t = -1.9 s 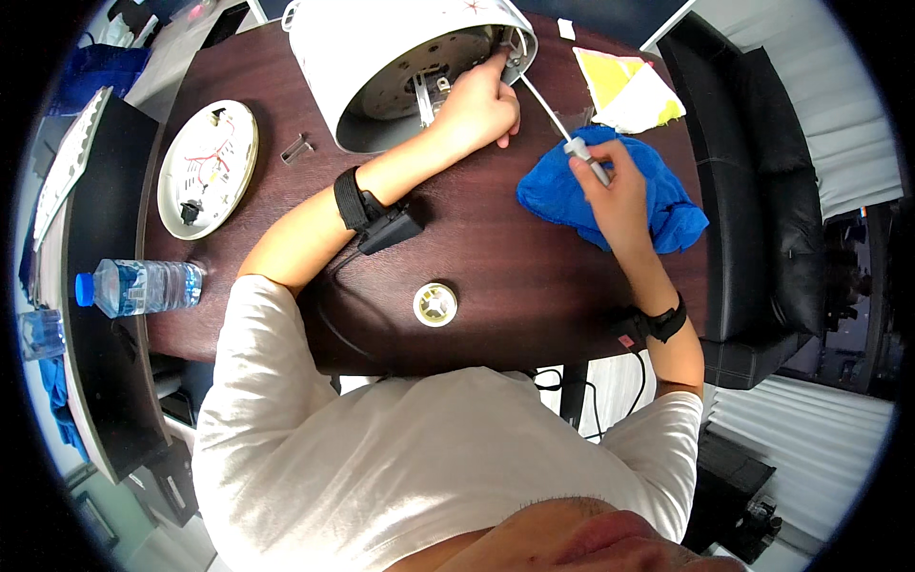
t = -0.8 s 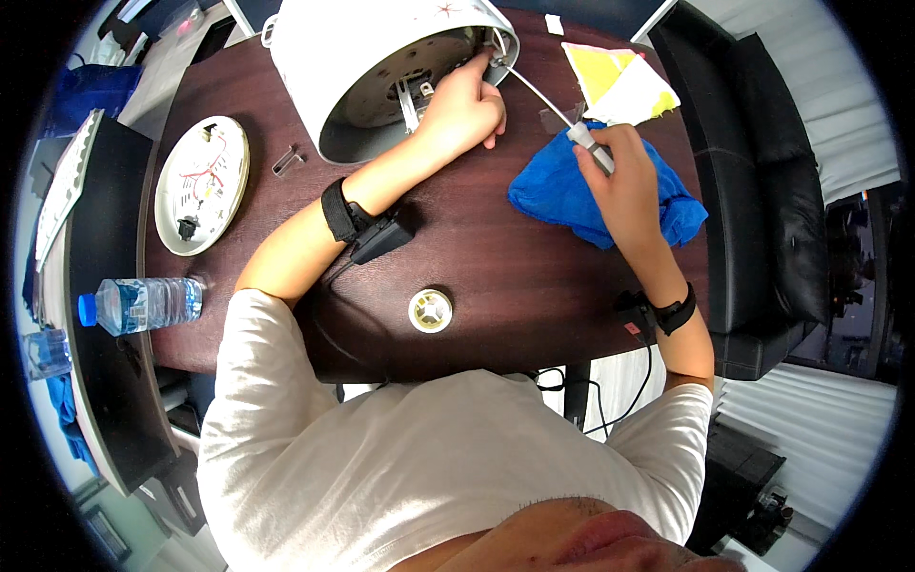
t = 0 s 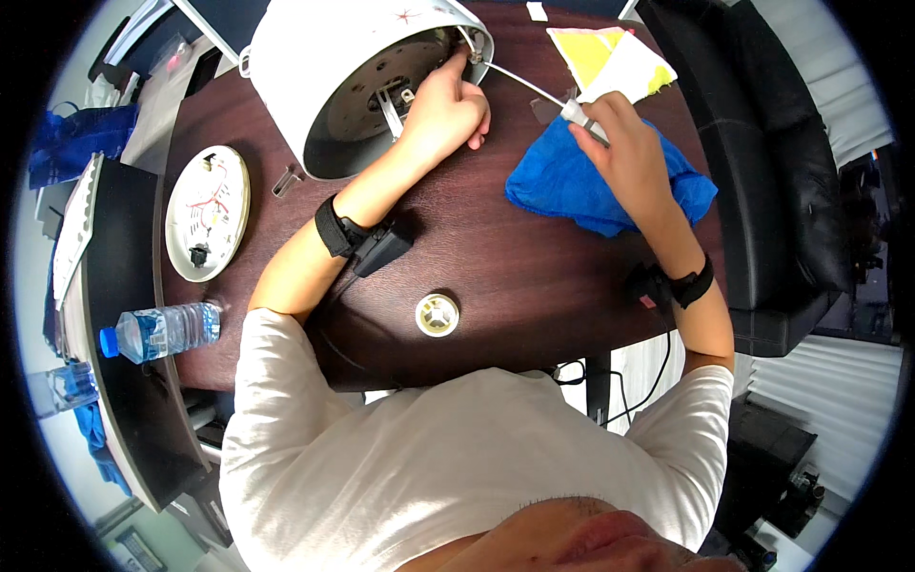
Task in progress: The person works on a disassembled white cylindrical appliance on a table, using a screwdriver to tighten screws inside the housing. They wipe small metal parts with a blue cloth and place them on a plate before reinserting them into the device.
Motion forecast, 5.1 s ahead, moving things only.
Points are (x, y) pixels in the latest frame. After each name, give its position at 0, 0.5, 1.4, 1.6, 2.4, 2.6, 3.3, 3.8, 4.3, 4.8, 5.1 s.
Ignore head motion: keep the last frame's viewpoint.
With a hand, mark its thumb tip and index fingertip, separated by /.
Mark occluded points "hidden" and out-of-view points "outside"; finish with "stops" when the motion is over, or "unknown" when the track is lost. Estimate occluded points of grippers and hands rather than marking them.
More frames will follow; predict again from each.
white cylindrical appliance housing: (367, 77) (366, 78) (365, 69) (365, 69) (373, 72) (372, 75) (368, 76) (369, 42) (351, 49) (354, 73) (335, 77)
screwdriver with gray and white handle: (563, 106) (535, 129) (561, 100) (558, 103) (529, 106) (525, 104) (559, 84) (552, 64) (546, 19) (540, 60) (556, 80)
left hand: (475, 107)/(466, 48) (476, 114)/(465, 52) (477, 121)/(494, 68) (465, 105)/(504, 71) (394, 37)/outside (394, 35)/outside (403, 18)/outside outside outside (300, 76)/outside outside
right hand: (572, 131)/(586, 116) (537, 154)/(550, 159) (576, 123)/(587, 108) (571, 126)/(583, 110) (545, 114)/(537, 124) (545, 109)/(534, 123) (571, 105)/(584, 92) (575, 86)/(587, 72) (567, 37)/(581, 23) (565, 72)/(570, 49) (593, 104)/(594, 73)

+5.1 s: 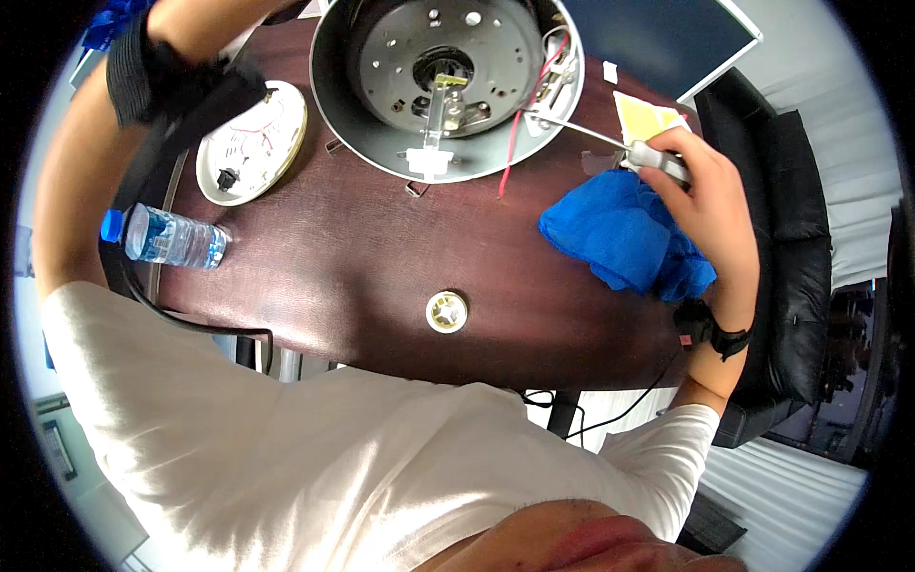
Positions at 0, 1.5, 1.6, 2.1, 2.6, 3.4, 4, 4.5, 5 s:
white cylindrical appliance housing: (445, 67) (476, 136) (474, 137) (472, 133) (473, 134) (480, 134) (477, 131) (478, 131) (485, 130)
screwdriver with gray and white handle: (622, 144) (698, 205) (697, 201) (699, 200) (696, 177) (689, 179) (690, 176) (681, 167) (679, 204)
left hand: outside (543, 11)/(555, 14) (546, 8)/(555, 12) outside/(551, 6) outside/(556, 11) outside outside/(550, 2) stops
right hand: (644, 174)/(654, 150) (733, 231)/(732, 190) (736, 225)/(734, 185) (737, 223)/(734, 184) (743, 188)/(732, 142) (728, 199)/(727, 154) (738, 201)/(721, 151) (724, 192)/(717, 157) (709, 225)/(720, 191)

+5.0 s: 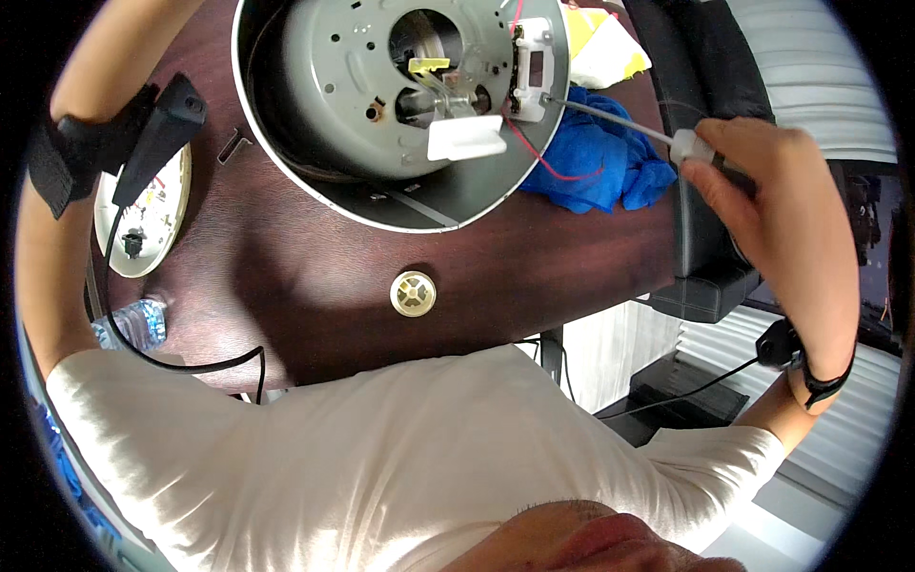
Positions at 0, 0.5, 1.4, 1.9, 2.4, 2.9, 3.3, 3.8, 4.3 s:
screwdriver with gray and white handle: (663, 137) (667, 123) (683, 107) (672, 110) (660, 100) (658, 104) (661, 116) (665, 119) (651, 95)
right hand: (702, 161)/(710, 122) (705, 126)/(725, 141) (745, 143)/(728, 92) (738, 142)/(716, 91) (711, 127)/(703, 83) (696, 122)/(700, 87) (700, 126)/(700, 98) (705, 144)/(711, 120) (692, 135)/(699, 120)

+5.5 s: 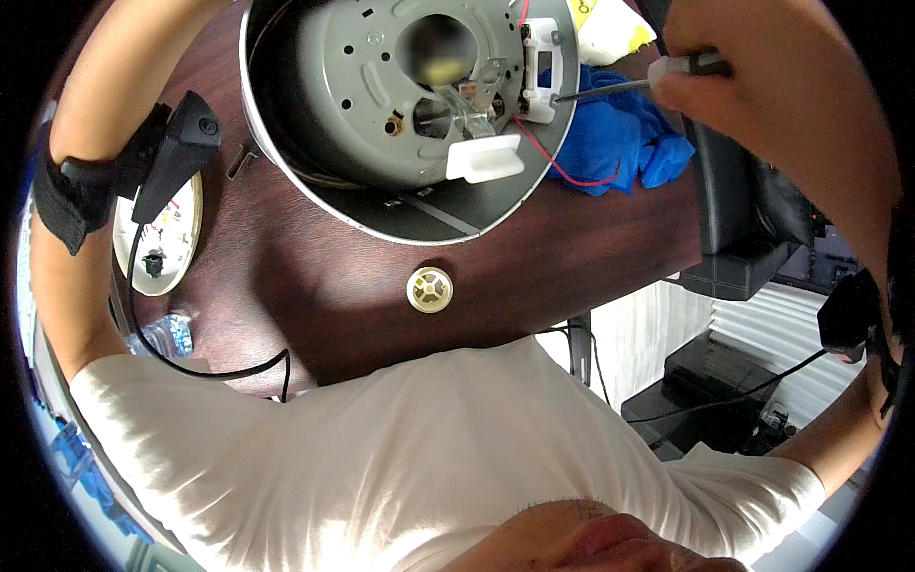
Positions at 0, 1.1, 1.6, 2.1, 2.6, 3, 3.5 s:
white cylindrical appliance housing: (409, 92) (379, 73) (378, 80) (379, 83) (379, 87) (383, 98) (384, 109)
screwdriver with gray and white handle: (645, 83) (669, 114) (672, 117) (644, 121) (671, 97) (691, 115) (690, 113)
right hand: (696, 89)/(715, 98) (712, 146)/(693, 96) (738, 176)/(719, 128) (695, 164)/(688, 126) (743, 132)/(697, 64) (761, 155)/(729, 92) (768, 132)/(717, 88)

